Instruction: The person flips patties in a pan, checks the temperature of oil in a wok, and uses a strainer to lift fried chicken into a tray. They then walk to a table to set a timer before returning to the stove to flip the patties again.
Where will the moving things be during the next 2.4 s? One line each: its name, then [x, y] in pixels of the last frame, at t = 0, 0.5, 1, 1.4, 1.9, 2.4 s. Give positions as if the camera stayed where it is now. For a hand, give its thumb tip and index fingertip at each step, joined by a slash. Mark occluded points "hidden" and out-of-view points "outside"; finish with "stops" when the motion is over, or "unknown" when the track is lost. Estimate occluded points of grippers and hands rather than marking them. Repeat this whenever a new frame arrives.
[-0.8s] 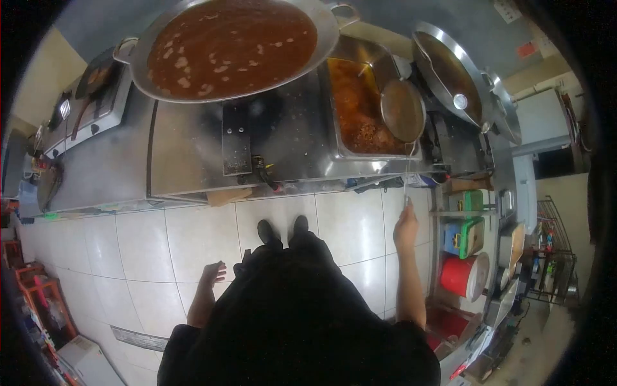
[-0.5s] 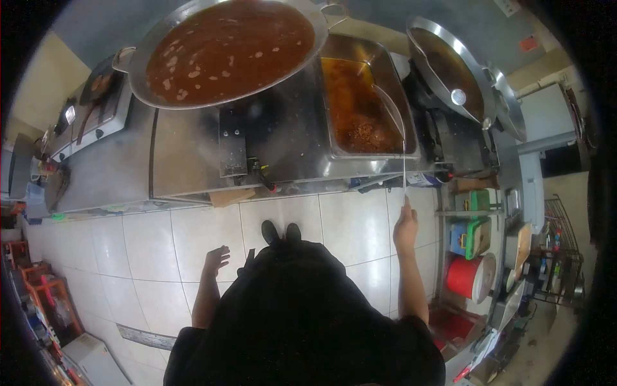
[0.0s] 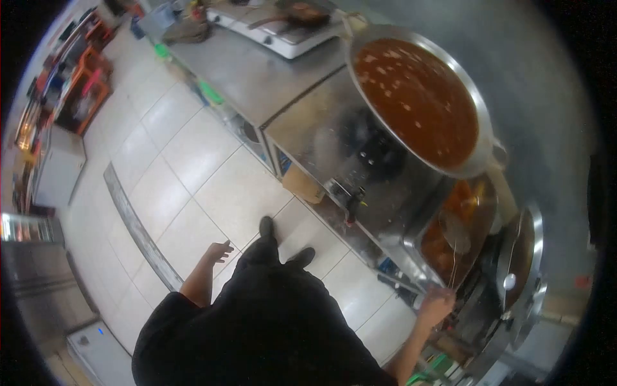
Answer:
slotted metal spatula: [256, 5] [244, 5] [235, 5] [243, 4] [296, 7] [298, 6]
left hand: [231, 241]/[233, 246] [182, 229]/[186, 232] [149, 157]/[153, 161] [156, 119]/[160, 120] [169, 65]/[172, 69] [166, 85]/[169, 88]
right hand: [437, 287]/[443, 282] [181, 140]/[186, 130] [219, 25]/[227, 28] [230, 16]/[234, 20] outside outside

